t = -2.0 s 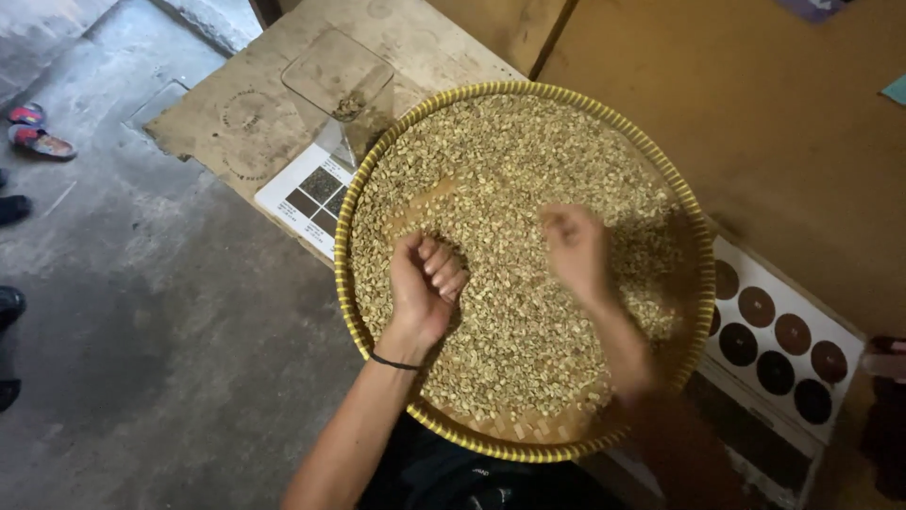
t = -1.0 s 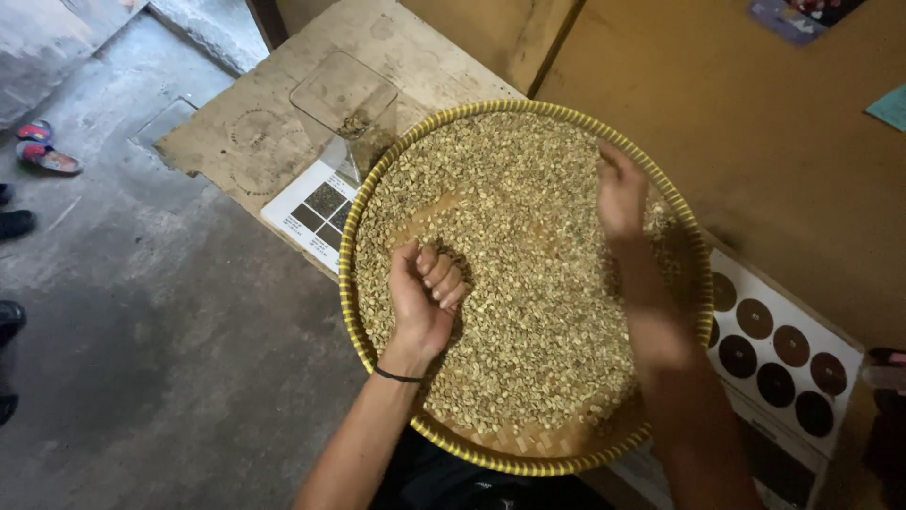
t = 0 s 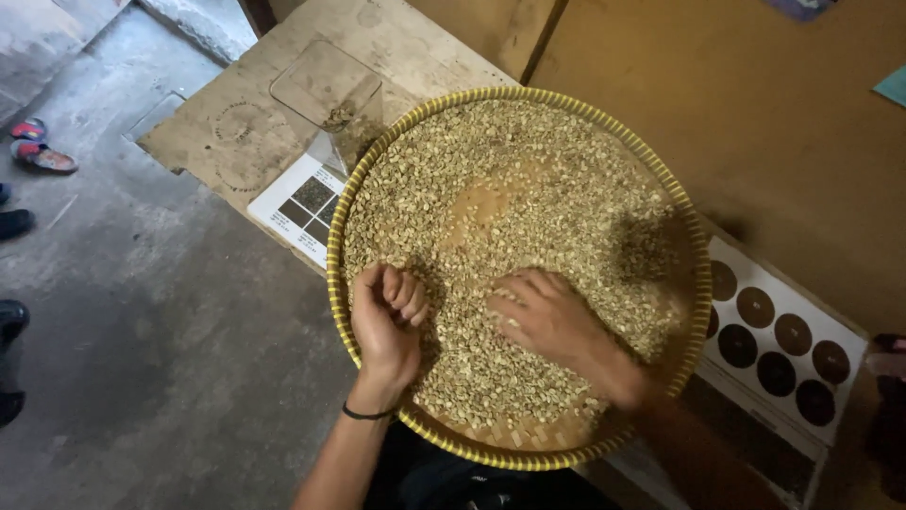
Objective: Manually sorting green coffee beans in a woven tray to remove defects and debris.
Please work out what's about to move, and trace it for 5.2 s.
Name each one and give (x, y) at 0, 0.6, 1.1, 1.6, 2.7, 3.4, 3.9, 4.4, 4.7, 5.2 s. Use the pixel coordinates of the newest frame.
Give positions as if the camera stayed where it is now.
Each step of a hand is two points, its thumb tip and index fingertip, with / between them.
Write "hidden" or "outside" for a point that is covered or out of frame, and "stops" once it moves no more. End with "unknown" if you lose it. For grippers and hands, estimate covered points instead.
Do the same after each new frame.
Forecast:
left hand: (374, 263)/(384, 297) (379, 284)/(386, 317) (376, 277)/(386, 313) (385, 276)/(395, 307) (449, 248)/(470, 252) (424, 239)/(429, 270) (392, 243)/(410, 280) (402, 256)/(424, 293) (449, 265)/(465, 284) (443, 267)/(446, 293)
right hand: (499, 318)/(484, 299) (524, 287)/(516, 280) (498, 180)/(495, 172) (490, 175)/(492, 172) (476, 282)/(450, 271) (596, 192)/(588, 171) (552, 251)/(523, 233) (529, 288)/(527, 282) (528, 288)/(521, 284) (583, 268)/(576, 244)

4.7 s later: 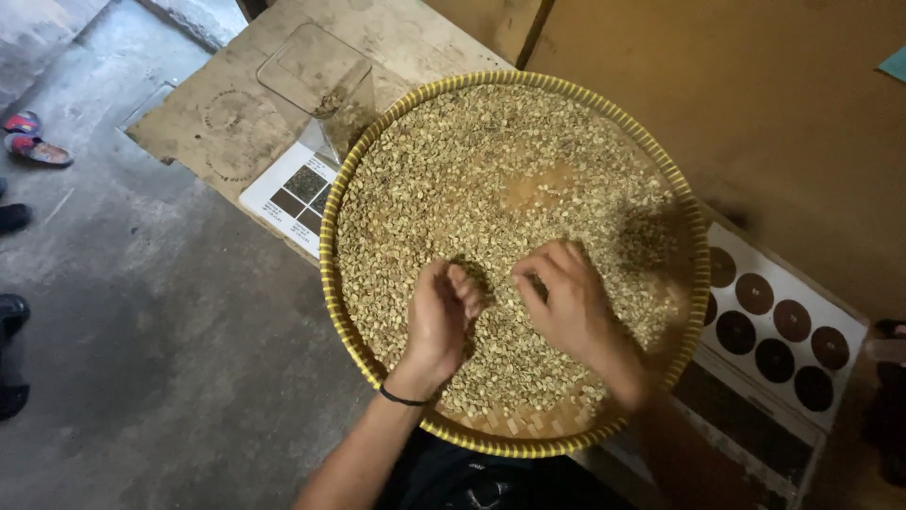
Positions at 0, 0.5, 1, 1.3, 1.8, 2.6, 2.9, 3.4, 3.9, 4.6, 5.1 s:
left hand: (441, 257)/(457, 275) (434, 258)/(437, 285) (391, 250)/(400, 287) (363, 253)/(375, 287) (343, 261)/(356, 295) (353, 262)/(365, 296) (397, 258)/(401, 290) (447, 256)/(448, 271) (440, 258)/(443, 270) (452, 255)/(455, 272) (461, 256)/(462, 273)
right hand: (522, 278)/(516, 275) (578, 257)/(571, 233) (469, 261)/(497, 215) (439, 325)/(426, 275) (465, 346)/(450, 301) (512, 225)/(508, 190) (589, 240)/(563, 223) (569, 275)/(605, 232) (586, 349)/(559, 328) (552, 231)/(531, 205) (642, 227)/(623, 200)

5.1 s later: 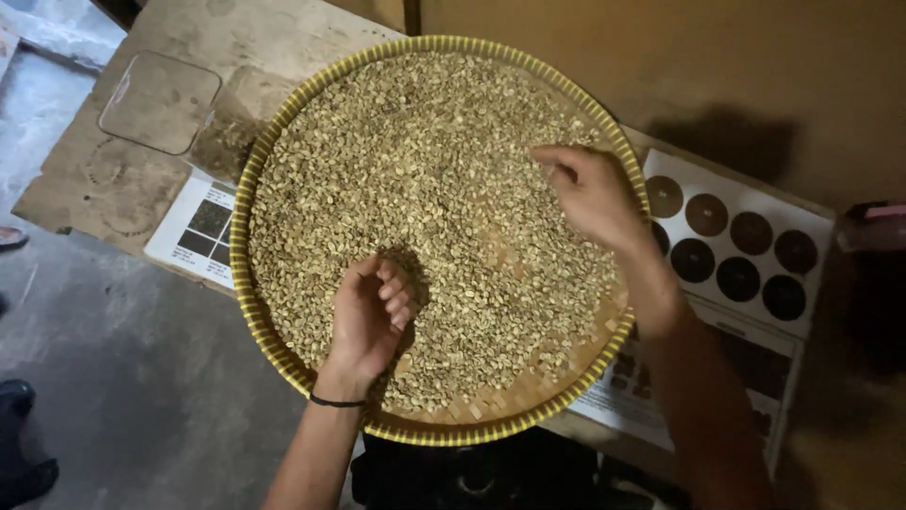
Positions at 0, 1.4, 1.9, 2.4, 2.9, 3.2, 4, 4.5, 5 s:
handful of defective coffee beans: hidden hidden (524, 316) (529, 317) (521, 317) (503, 319) (511, 317) (515, 315) (500, 320)
left hand: (376, 256)/(381, 273) (516, 273)/(517, 292) (529, 280)/(545, 296) (495, 266)/(552, 279) (490, 264)/(549, 276) (491, 268)/(507, 291) (503, 270)/(518, 291) (503, 270)/(522, 288) (494, 266)/(499, 289)
right hand: (557, 179)/(533, 153) (586, 292)/(583, 285) (588, 281)/(586, 276) (556, 311)/(541, 300) (579, 308)/(564, 277) (591, 277)/(585, 264) (590, 272)/(580, 262) (594, 276)/(586, 267) (575, 299)/(571, 292)

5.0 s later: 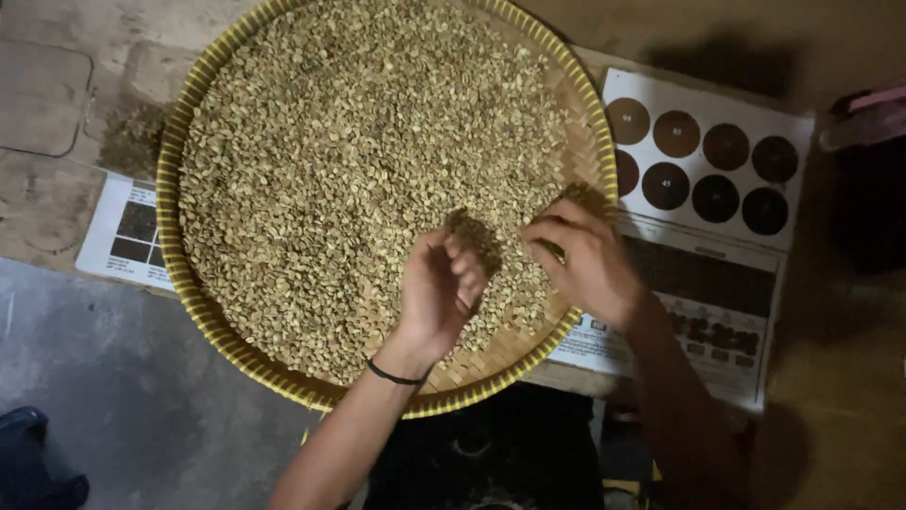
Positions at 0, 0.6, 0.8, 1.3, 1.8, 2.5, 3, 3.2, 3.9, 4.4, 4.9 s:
pile of green coffee beans: (378, 187) (378, 187) (378, 187) (378, 187) (378, 187) (378, 187) (378, 187) (378, 187) (378, 187) (359, 201) (365, 195)
left hand: (439, 226)/(448, 250) (405, 258)/(409, 286) (417, 272)/(429, 293) (418, 285)/(417, 309) (392, 280)/(412, 301) (359, 294)/(367, 321) (365, 294)/(370, 320) (370, 297)/(374, 320) (365, 297)/(370, 324) (306, 288)/(312, 327) (314, 276)/(324, 308)
right hand: (535, 249)/(530, 242) (509, 323)/(526, 326) (503, 327)/(523, 322) (509, 318)/(507, 313) (504, 351)/(519, 342) (491, 332)/(489, 327) (494, 331)/(493, 325) (491, 331)/(492, 324) (474, 289)/(454, 283) (427, 214)/(399, 163) (506, 178)/(488, 159)

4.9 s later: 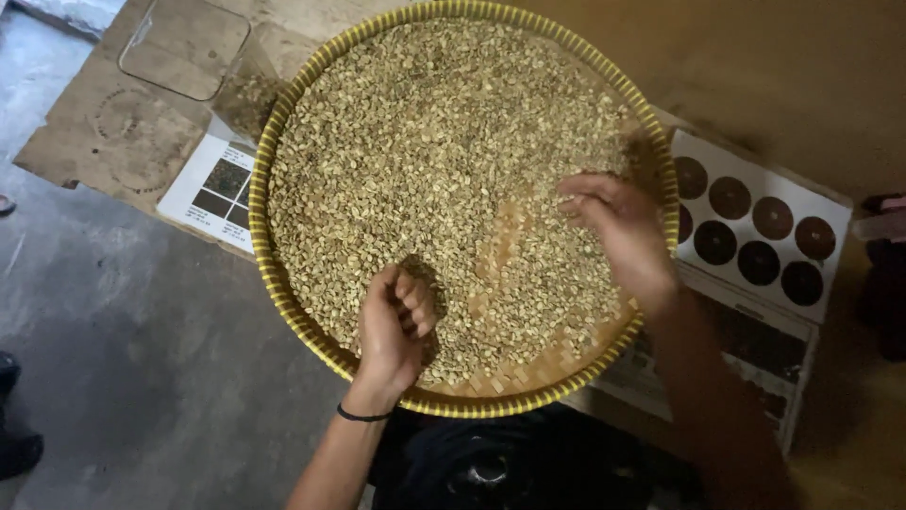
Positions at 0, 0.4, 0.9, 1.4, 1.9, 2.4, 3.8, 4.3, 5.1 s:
handful of defective coffee beans: hidden hidden hidden (469, 275) hidden hidden hidden (466, 308) hidden
left hand: (389, 264)/(395, 294) (400, 266)/(405, 293) (402, 250)/(417, 265) (455, 228)/(479, 237) (436, 257)/(447, 271) (442, 261)/(454, 276) (437, 270)/(447, 286) (461, 270)/(483, 284) (387, 251)/(392, 275)
right hand: (580, 207)/(565, 189) (510, 250)/(509, 241) (505, 238)/(503, 234) (485, 263)/(482, 263) (528, 326)/(532, 321) (532, 321)/(530, 312) (507, 353)/(513, 348) (482, 314)/(479, 310) (505, 152)/(518, 101)

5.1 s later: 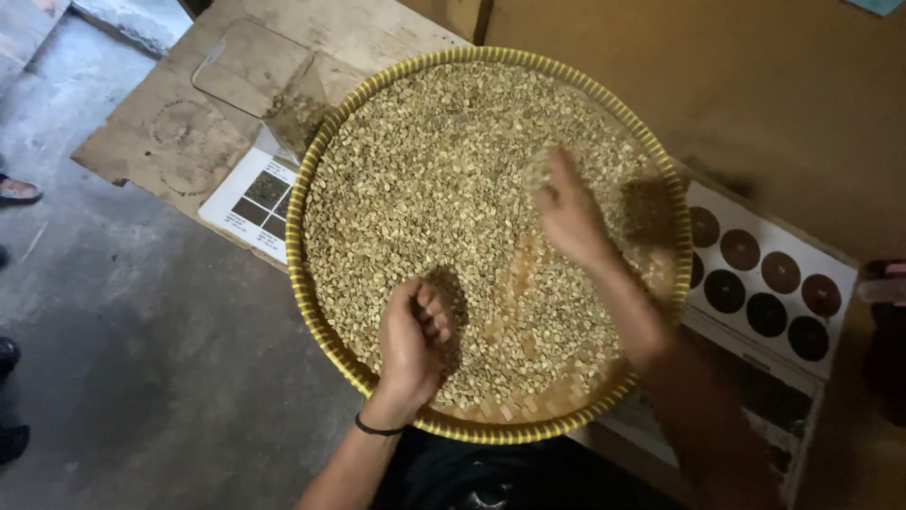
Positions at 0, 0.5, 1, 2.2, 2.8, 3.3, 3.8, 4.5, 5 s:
left hand: (418, 277)/(422, 301) (383, 279)/(388, 308) (400, 270)/(403, 297) (464, 167)/(497, 179) (199, 26)/(253, 89) (270, 60)/(254, 70) (260, 71)/(258, 68) (400, 170)/(416, 154) (416, 180)/(417, 164)
right hand: (535, 195)/(548, 150) (443, 309)/(408, 282) (523, 243)/(509, 235) (498, 203)/(493, 196) (518, 232)/(503, 217) (527, 249)/(517, 230) (500, 253)/(493, 234) (476, 102)/(475, 94) (465, 102)/(460, 94)

